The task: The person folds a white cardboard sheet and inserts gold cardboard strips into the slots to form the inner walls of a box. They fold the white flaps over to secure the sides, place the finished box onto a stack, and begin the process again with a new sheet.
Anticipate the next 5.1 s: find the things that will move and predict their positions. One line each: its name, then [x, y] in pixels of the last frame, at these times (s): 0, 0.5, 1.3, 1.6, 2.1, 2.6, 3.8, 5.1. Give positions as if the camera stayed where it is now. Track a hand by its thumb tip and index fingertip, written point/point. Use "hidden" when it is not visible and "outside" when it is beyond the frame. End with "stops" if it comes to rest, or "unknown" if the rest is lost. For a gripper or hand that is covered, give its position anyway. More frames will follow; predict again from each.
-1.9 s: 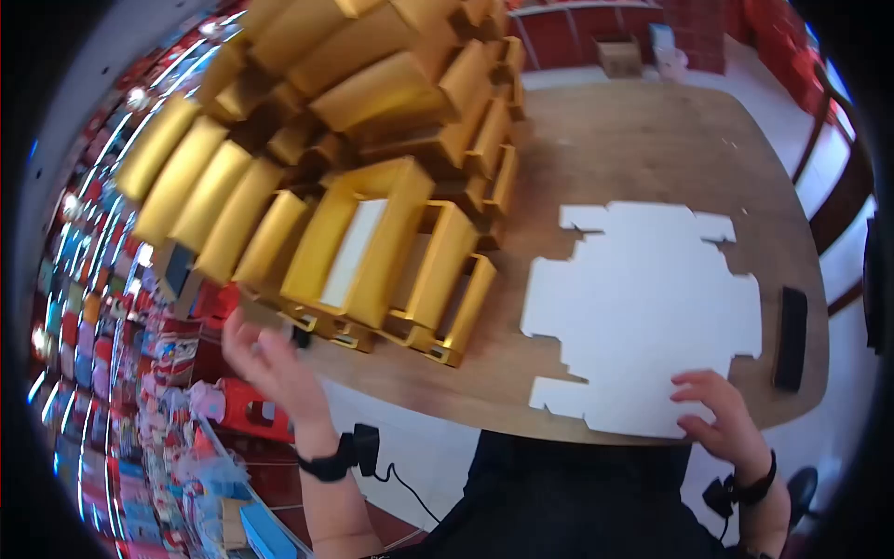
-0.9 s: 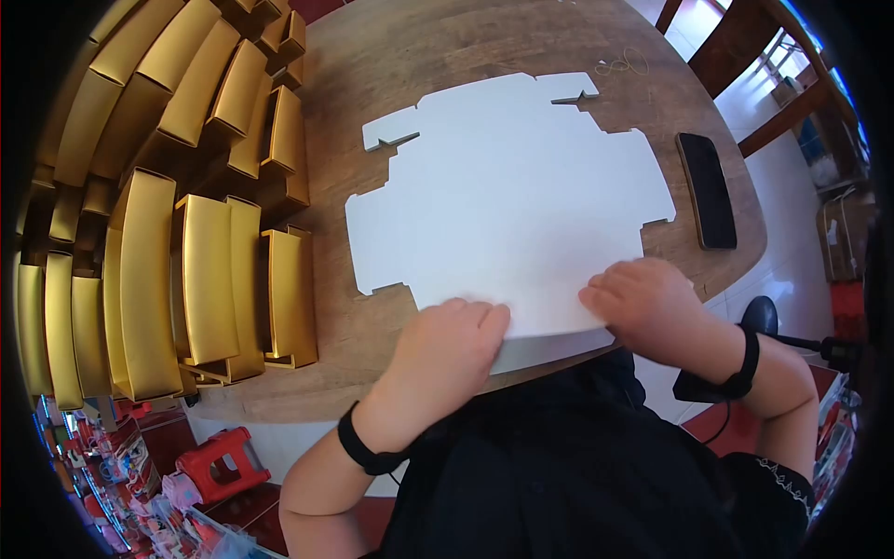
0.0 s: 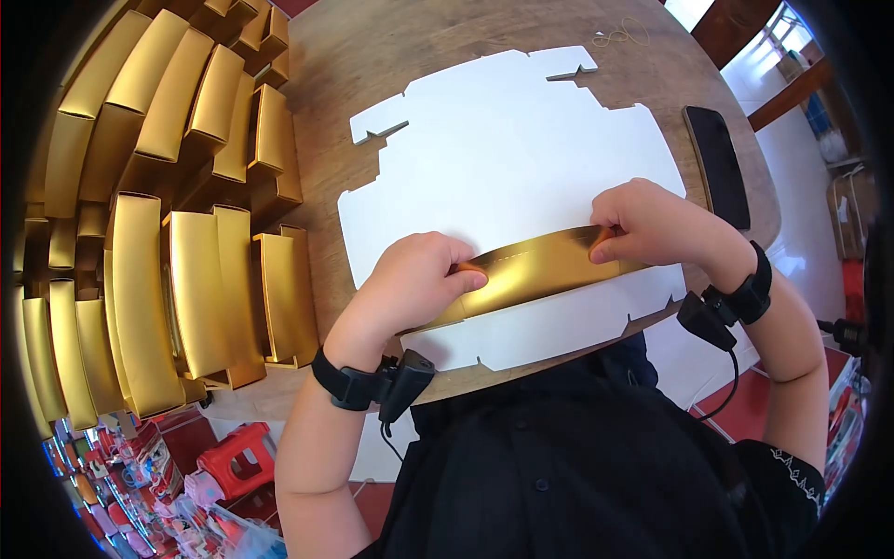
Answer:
white and gold cardboard box blank: [506, 193] [463, 184] [484, 157] [505, 148] [493, 145] [502, 105] [525, 180] [486, 184]
left hand: [479, 283]/[463, 282] [491, 327]/[495, 287] [486, 300]/[495, 264] [483, 298]/[498, 266] [480, 252]/[473, 226] [465, 230]/[492, 207] [523, 319]/[544, 259] [488, 286]/[467, 278]
right hand: [595, 257]/[616, 239] [575, 238]/[604, 232] [607, 273]/[590, 249] [608, 269]/[592, 249] [584, 228]/[578, 204] [598, 347]/[586, 337] [601, 344]/[564, 330] [577, 259]/[584, 234]

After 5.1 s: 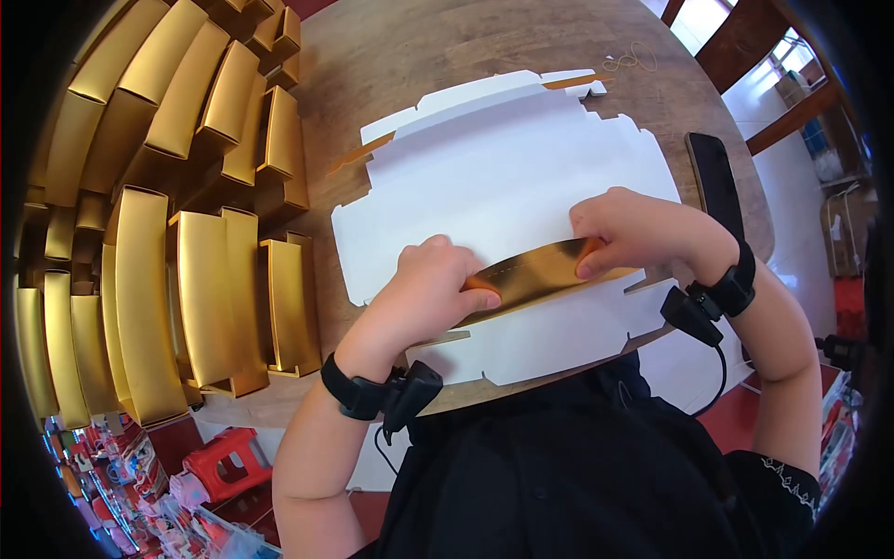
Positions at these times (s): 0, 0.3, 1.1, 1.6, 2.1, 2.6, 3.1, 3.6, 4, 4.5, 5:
white and gold cardboard box blank: [503, 203] [502, 201] [471, 206] [494, 189] [510, 185] [510, 187] [511, 187] [492, 196] [498, 186] [500, 172] [540, 215]
left hand: [497, 302]/[475, 292] [490, 294]/[469, 267] [476, 322]/[478, 287] [483, 304]/[489, 272] [477, 305]/[489, 273] [478, 305]/[487, 271] [477, 307]/[486, 269] [482, 314]/[483, 279] [484, 294]/[484, 264] [472, 252]/[459, 217] [385, 212]/[423, 176]
right hand: [582, 278]/[589, 254] [578, 266]/[587, 241] [566, 249]/[591, 239] [600, 276]/[585, 258] [601, 277]/[587, 262] [606, 277]/[585, 260] [606, 279]/[586, 258] [606, 281]/[586, 260] [587, 264]/[574, 244] [559, 215]/[558, 181] [648, 310]/[642, 273]

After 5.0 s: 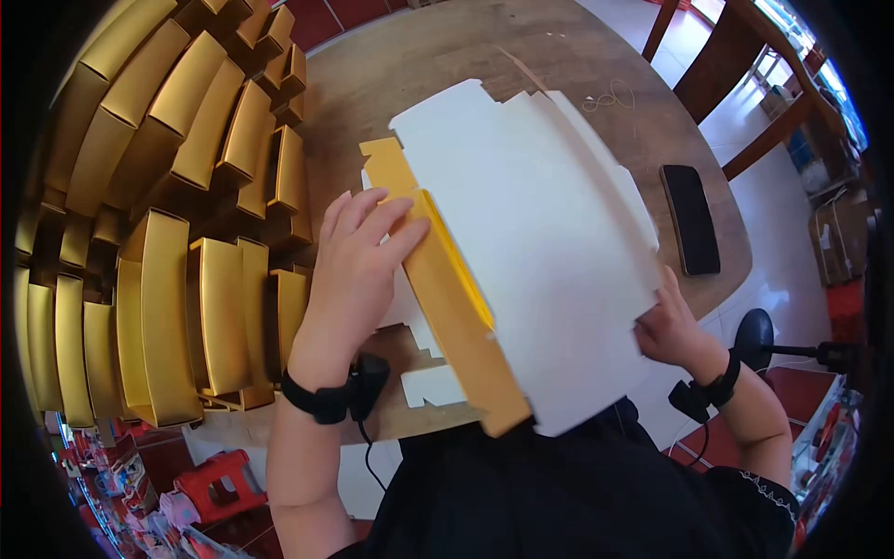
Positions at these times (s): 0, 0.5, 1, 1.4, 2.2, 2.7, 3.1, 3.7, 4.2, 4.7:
white and gold cardboard box blank: [520, 252] [483, 242] [484, 229] [487, 226] [485, 229] [488, 229] [478, 229] [481, 229] [478, 216] [470, 226]
left hand: [385, 250]/[418, 219] [397, 351]/[428, 289] [482, 317]/[478, 313] [477, 309]/[474, 303] [485, 310]/[477, 317] [478, 314]/[477, 319] [488, 311]/[475, 316] [459, 349]/[449, 325] [458, 310]/[443, 296] [464, 307]/[439, 303]
right hand: [624, 333]/[616, 300] [585, 318]/[549, 284] [543, 290]/[546, 288] [553, 279]/[563, 285] [579, 291]/[545, 265] [592, 325]/[573, 302] [574, 304]/[536, 290] [563, 302]/[528, 290] [546, 290]/[538, 272] [536, 277]/[552, 271]

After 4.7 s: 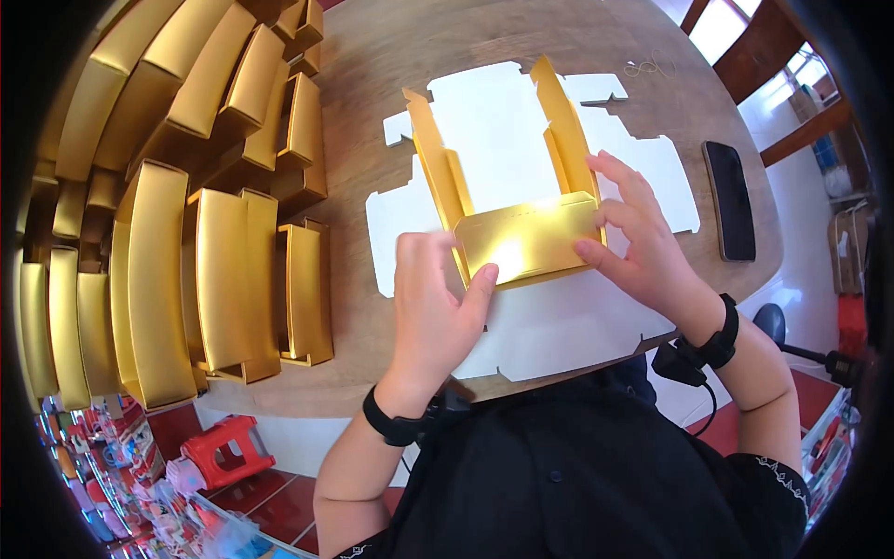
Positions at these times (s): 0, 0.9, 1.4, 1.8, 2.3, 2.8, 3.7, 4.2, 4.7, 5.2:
white and gold cardboard box blank: [506, 182] [504, 189] [504, 192] [503, 192] [507, 196] [504, 195] [526, 215] [512, 181] [514, 189] [508, 194]
left hand: [499, 272]/[470, 266] [486, 289]/[481, 293] [482, 286]/[479, 290] [481, 287]/[480, 283] [487, 290]/[483, 288] [473, 322]/[448, 250] [451, 331]/[486, 259] [482, 253]/[473, 253] [488, 270]/[482, 270] [480, 276]/[480, 275]
right hand: [579, 244]/[595, 238] [591, 261]/[591, 259] [584, 259]/[587, 264] [587, 260]/[590, 258] [584, 252]/[587, 257] [636, 206]/[566, 165] [646, 254]/[604, 227] [599, 244]/[602, 236] [585, 244]/[591, 242] [596, 270]/[570, 239]

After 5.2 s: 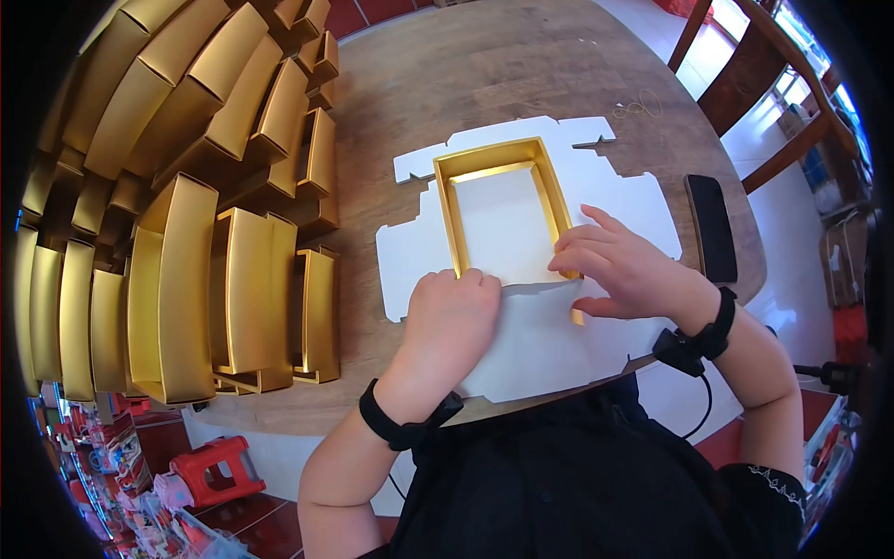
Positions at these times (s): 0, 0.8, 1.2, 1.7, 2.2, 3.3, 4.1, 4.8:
left hand: [480, 304]/[480, 302] [485, 306]/[472, 307] [460, 352]/[454, 324] [458, 316]/[458, 291] [481, 319]/[461, 317] [472, 320]/[464, 315] [485, 348]/[480, 294] [481, 327]/[472, 308]
right hand: [584, 296]/[559, 269] [575, 310]/[547, 288] [580, 305]/[543, 287] [563, 301]/[541, 287] [559, 289]/[577, 283] [564, 295]/[577, 295] [585, 310]/[577, 279] [574, 299]/[548, 259]

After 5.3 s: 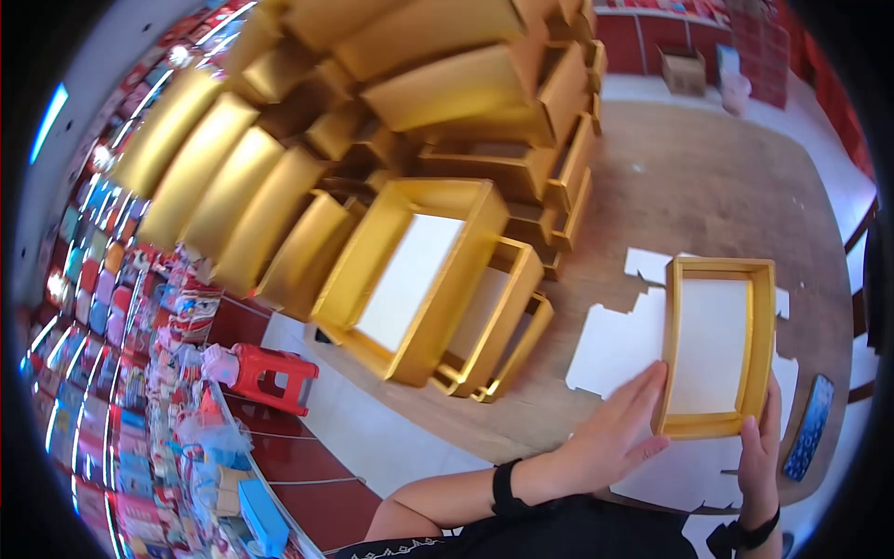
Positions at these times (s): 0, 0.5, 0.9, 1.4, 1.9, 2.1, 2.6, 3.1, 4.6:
white and gold cardboard box blank: [715, 347] [436, 265] [396, 241] stops
black smartphone: [807, 426] [807, 426] [807, 426] [807, 426] [811, 414] [820, 408] [471, 460] [334, 378] hidden
left hand: [658, 439]/[658, 365] [442, 525]/[404, 436] [433, 499]/[410, 451] [502, 485]/[508, 448] [509, 482]/[510, 442] [532, 484]/[539, 449] [476, 519]/[508, 465] [324, 386]/[332, 368] [604, 461]/[634, 430]
right hand: [740, 422]/[752, 370] [643, 270]/[596, 233] [578, 173]/[563, 190] [829, 438]/[841, 425] [796, 429]/[838, 401] [811, 419]/[839, 390] [468, 536]/[417, 478] [604, 525]/[596, 484] [662, 487]/[684, 450]

